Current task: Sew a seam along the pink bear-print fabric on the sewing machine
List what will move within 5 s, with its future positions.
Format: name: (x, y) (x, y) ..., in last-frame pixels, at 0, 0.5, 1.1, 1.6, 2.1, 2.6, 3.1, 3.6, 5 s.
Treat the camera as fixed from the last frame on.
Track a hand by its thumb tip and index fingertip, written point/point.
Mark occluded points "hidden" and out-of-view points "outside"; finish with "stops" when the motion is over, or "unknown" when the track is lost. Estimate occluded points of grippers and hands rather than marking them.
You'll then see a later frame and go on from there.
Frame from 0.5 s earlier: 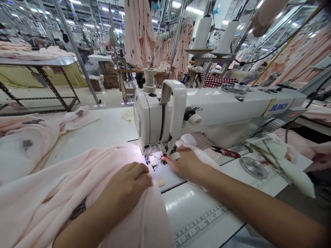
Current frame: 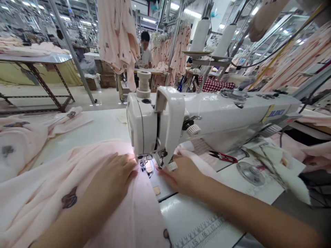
pink bear-print garment: (72, 189) (62, 181) (68, 188) (69, 194) (72, 193) (71, 192) (77, 180) (75, 181) (72, 183)
left hand: (135, 172)/(133, 176) (126, 149)/(131, 150) (133, 193)/(130, 207) (133, 202)/(135, 204) (134, 208)/(143, 210) (139, 216)/(146, 209) (139, 180)/(141, 172) (142, 184)/(146, 187) (140, 189)/(143, 183)
right hand: (158, 179)/(158, 175) (158, 181)/(154, 172) (150, 221)/(143, 202) (161, 186)/(159, 184) (153, 217)/(147, 209) (154, 210)/(151, 205) (156, 183)/(150, 183) (154, 176)/(149, 178) (153, 189)/(151, 188)

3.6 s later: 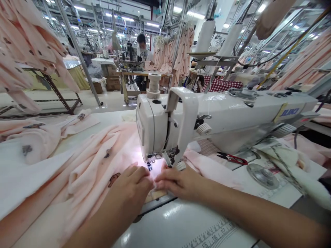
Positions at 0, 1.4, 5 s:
pink bear-print garment: (85, 179) (83, 181) (24, 230)
left hand: (149, 183)/(153, 187) (147, 189)/(150, 182) (160, 220)/(151, 183)
right hand: (160, 175)/(155, 177) (160, 189)/(158, 187) unknown

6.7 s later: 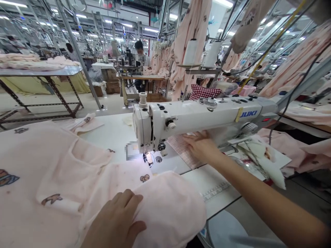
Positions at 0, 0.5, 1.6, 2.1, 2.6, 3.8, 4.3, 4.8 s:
pink bear-print garment: (67, 189) (68, 192) (77, 189) (81, 181) (92, 174) (87, 157) (74, 175) (62, 192)
plain pink pocket piece: (170, 208) (176, 210) (154, 209) (153, 208) (157, 208) (125, 174) (144, 187) (144, 210)
left hand: (138, 217)/(143, 203) (151, 209)/(154, 187) (143, 164)/(146, 168) (151, 182)/(147, 163) (151, 188)/(150, 175) (137, 159)/(139, 148) (140, 186)/(137, 164) (138, 166)/(140, 165)
right hand: (184, 146)/(179, 143) (162, 177)/(161, 183) unknown

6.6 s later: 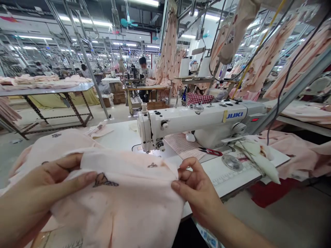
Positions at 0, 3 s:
pink bear-print garment: (103, 193) (109, 170)
left hand: (110, 176)/(100, 160) (157, 205)/(159, 187)
right hand: (174, 183)/(178, 171) (171, 202)/(167, 199)

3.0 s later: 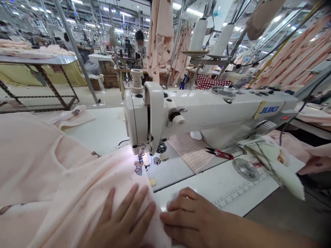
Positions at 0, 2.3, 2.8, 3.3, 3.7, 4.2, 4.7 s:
pink bear-print garment: (72, 186) hidden hidden (39, 232) (32, 200) (31, 210) (36, 203)

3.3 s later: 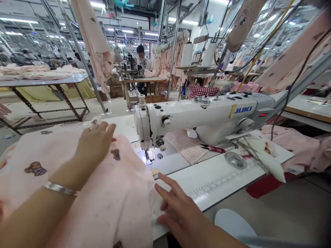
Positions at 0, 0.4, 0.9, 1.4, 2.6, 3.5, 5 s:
pink bear-print garment: (90, 193) (84, 176) (85, 180) (87, 177) (87, 178) (92, 181) (93, 168)
left hand: (119, 138)/(121, 134) (143, 173)/(143, 179) (145, 171)/(145, 177) (145, 170)/(147, 173) (145, 169)/(146, 174) (147, 173)/(151, 171) (150, 179)/(150, 163)
right hand: (164, 221)/(155, 197) (161, 207)/(157, 203) (155, 217)/(150, 218) (158, 210)/(152, 210) (163, 208)/(164, 211) (164, 205)/(162, 205) unknown

